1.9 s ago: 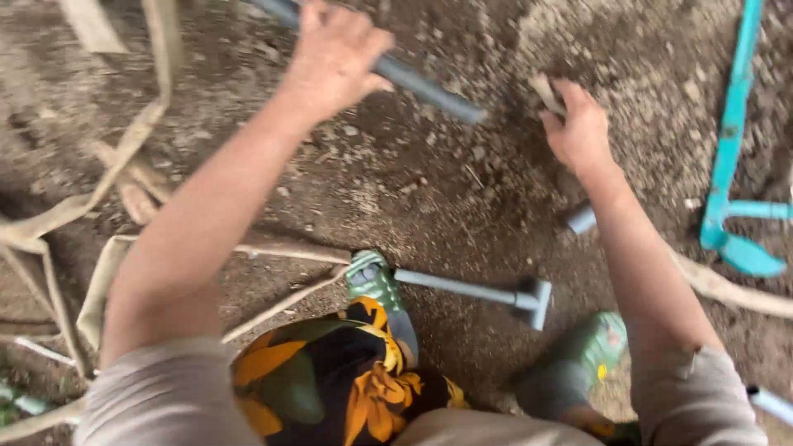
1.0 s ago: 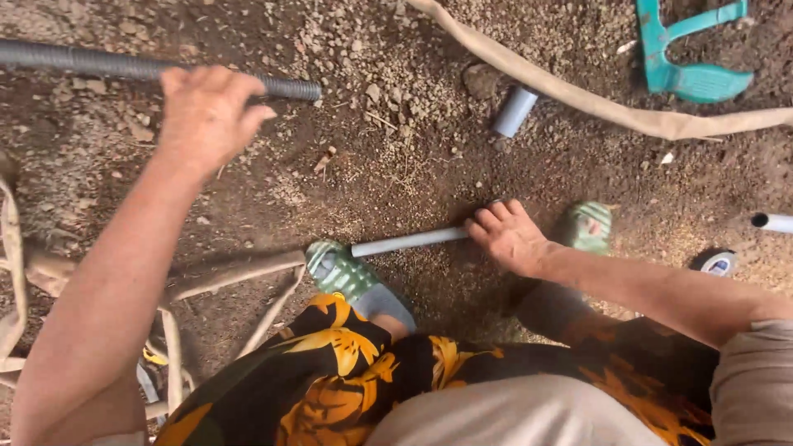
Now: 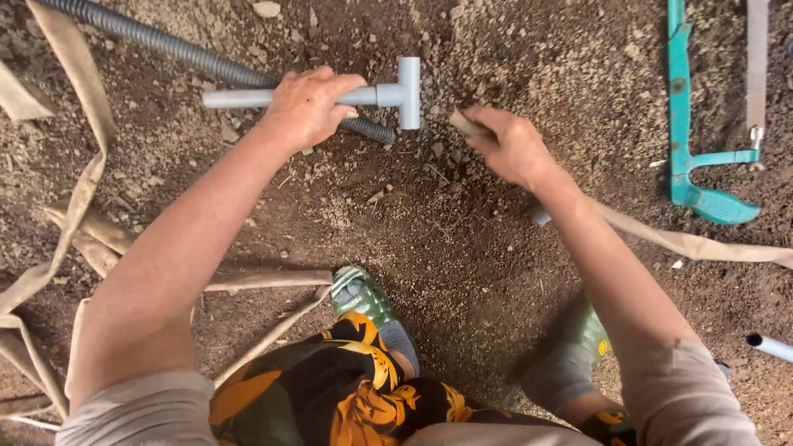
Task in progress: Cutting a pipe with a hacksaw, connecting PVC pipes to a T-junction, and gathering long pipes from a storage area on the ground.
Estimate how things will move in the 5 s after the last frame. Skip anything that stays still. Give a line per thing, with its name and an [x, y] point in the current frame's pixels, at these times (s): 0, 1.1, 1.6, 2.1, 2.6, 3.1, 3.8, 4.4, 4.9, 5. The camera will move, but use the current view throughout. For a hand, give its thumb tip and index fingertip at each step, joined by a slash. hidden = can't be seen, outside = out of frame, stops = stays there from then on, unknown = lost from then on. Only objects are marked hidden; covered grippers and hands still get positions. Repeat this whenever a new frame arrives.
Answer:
grey PVC pipe with T-junction: [325, 97] [349, 121] [374, 150] [345, 170] [333, 181] [329, 185] [323, 170] [331, 163] [321, 166] [321, 171]
tan flat hose: [626, 224] [609, 247] [610, 254] [625, 265] [614, 274] [621, 278] [611, 275] [605, 269] stops
left hand: [353, 116]/[368, 94] [350, 105]/[357, 115] [417, 179]/[405, 160] [404, 179]/[410, 156] [391, 190]/[397, 169] [389, 203]/[394, 182] [390, 207]/[400, 178] [390, 198]/[409, 169] [390, 213]/[402, 197] [396, 216]/[403, 204]
right hand: [471, 133]/[463, 124] [458, 175]/[467, 135] [460, 195]/[464, 177] [463, 207]/[463, 184] [451, 215]/[458, 193] [445, 214]/[450, 207] [442, 225]/[449, 214] [450, 218]/[458, 200] [442, 234]/[448, 215] [442, 234]/[448, 215]

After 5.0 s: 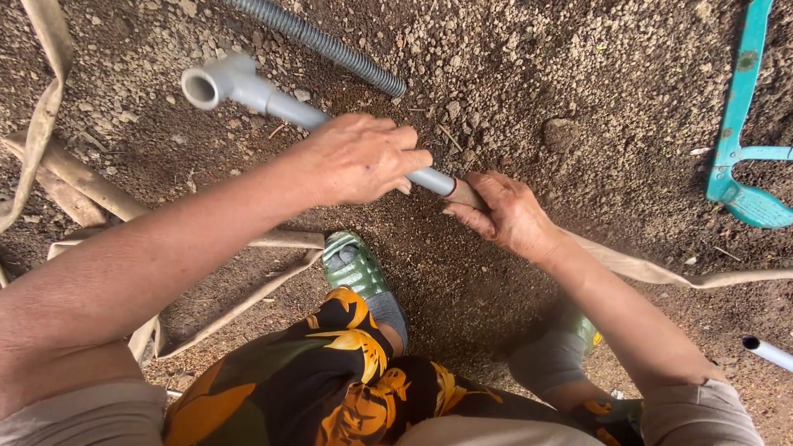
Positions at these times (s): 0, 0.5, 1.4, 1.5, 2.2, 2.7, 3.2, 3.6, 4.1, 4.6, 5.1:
grey PVC pipe with T-junction: [322, 124] [319, 131] [333, 121] [319, 141] [328, 147] [334, 170] [327, 152] [336, 151] [325, 149] [313, 163] [311, 167]
tan flat hose: [619, 263] [624, 254] [626, 269] [625, 263] [665, 318] [697, 325] [684, 304] [619, 289] [601, 264] [634, 308] [630, 298]
left hand: [404, 185]/[413, 171] [409, 182]/[405, 170] [443, 188]/[413, 176] [453, 195]/[425, 192] [460, 232]/[436, 223] [436, 241]/[437, 226] [436, 224]/[434, 207] [452, 219]/[442, 205] [455, 212]/[446, 207] [445, 233]/[438, 221] [438, 243]/[435, 229]
right hand: [453, 209]/[462, 188] [444, 196]/[451, 186] [456, 212]/[471, 204] [448, 213]/[459, 202] [465, 240]/[470, 240] [460, 248]/[474, 249] [510, 253]/[518, 247] [633, 311]/[637, 271] [647, 288]/[663, 280] [462, 253]/[458, 231] [448, 260]/[448, 236]

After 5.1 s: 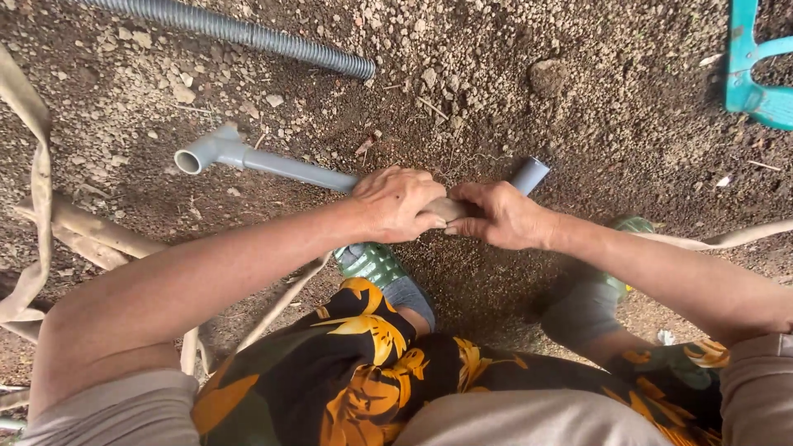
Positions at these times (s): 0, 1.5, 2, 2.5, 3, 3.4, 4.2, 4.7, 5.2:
grey PVC pipe with T-junction: [295, 170] [298, 146] [292, 130] [297, 117] [294, 125] [318, 126] stops
tan flat hose: [650, 238] [622, 226] [616, 224] [639, 231] [639, 231] [662, 247] [610, 204] [613, 193] [618, 203]
left hand: [438, 219]/[433, 206] [441, 195]/[416, 198] [442, 192]/[423, 186] [445, 190]/[424, 180] [438, 195]/[421, 185] [419, 187]/[415, 161] [336, 142]/[351, 139] [341, 147]/[353, 133] [329, 147]/[347, 117]
right hand: [452, 234]/[448, 209] [449, 217]/[449, 196] [467, 211]/[473, 196] [496, 226]/[499, 198] [495, 219]/[498, 200] [481, 218]/[468, 191] [436, 178]/[458, 169] [436, 176]/[459, 155] [513, 180]/[519, 184]

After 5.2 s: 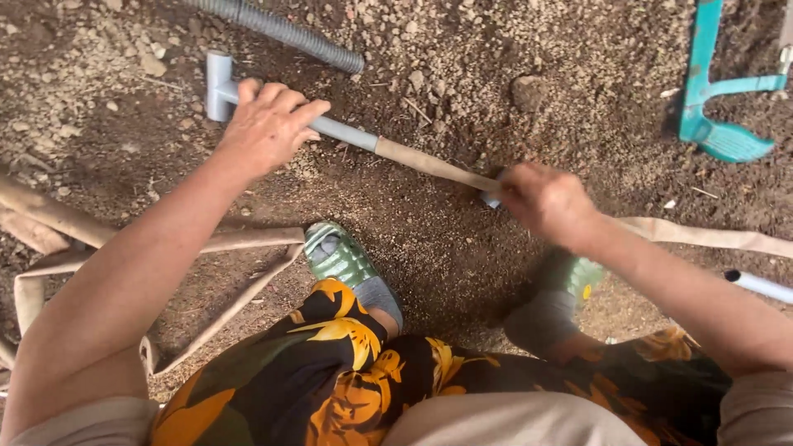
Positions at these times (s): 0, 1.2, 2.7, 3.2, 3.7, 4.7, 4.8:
tan flat hose: [582, 213] [542, 212] stops
bunch of grey PVC fittings: hidden outside hidden hidden hidden [351, 172] [344, 177]
left hand: [308, 135]/[329, 106] [286, 133]/[288, 98] [253, 150]/[247, 125] [266, 151]/[257, 126] [326, 163]/[317, 113] [326, 148]/[340, 131] [318, 147]/[334, 129]
right hand: [490, 183]/[496, 187] outside unknown

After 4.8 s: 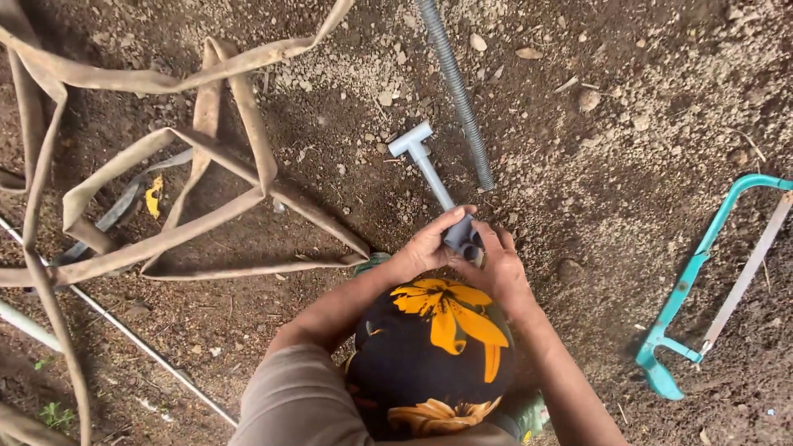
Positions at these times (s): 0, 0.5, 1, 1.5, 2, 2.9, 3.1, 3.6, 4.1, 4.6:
grey PVC pipe with T-junction: [431, 175] [431, 175] [431, 175] [431, 175] [431, 175] [438, 185] stops
tan flat hose: [530, 355] [530, 355] [530, 355] hidden hidden [480, 254] [477, 253] [483, 264] [471, 258] [465, 268]
bunch of grey PVC fittings: [463, 239] [472, 245] [462, 243] [451, 249] [445, 252] [393, 197] [394, 196] [271, 132] [157, 191] [191, 180]
left hand: [462, 212]/[474, 209] [465, 221]/[482, 221] [466, 237]/[473, 222] [458, 233]/[467, 226] [458, 238]/[463, 233] [389, 188]/[397, 188] [391, 185]/[397, 186] [255, 119]/[277, 124] [140, 177]/[159, 178] [187, 175]/[168, 180]
right hand: [454, 265]/[476, 224] [513, 204]/[504, 213] [488, 209]/[475, 213] [464, 226]/[467, 209] [451, 239]/[459, 216] [461, 270]/[480, 249] [460, 264]/[479, 246] [486, 266]/[493, 254] [485, 283]/[489, 257] [475, 282]/[486, 263]

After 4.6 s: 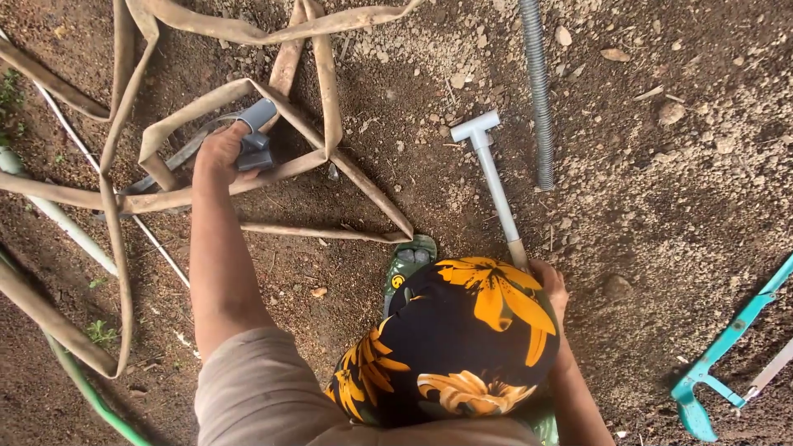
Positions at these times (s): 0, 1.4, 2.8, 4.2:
tan flat hose: [520, 258] [561, 262] stops
bunch of grey PVC fittings: [255, 136] [312, 134] [288, 158] [288, 158]
left hand: [256, 128]/[235, 132] [340, 135]/[326, 123] [403, 186]/[402, 184] [155, 253]/[144, 259]
right hand: [516, 279]/[530, 263] [537, 267]/[541, 260] [463, 198]/[463, 183] [507, 293]/[507, 261]

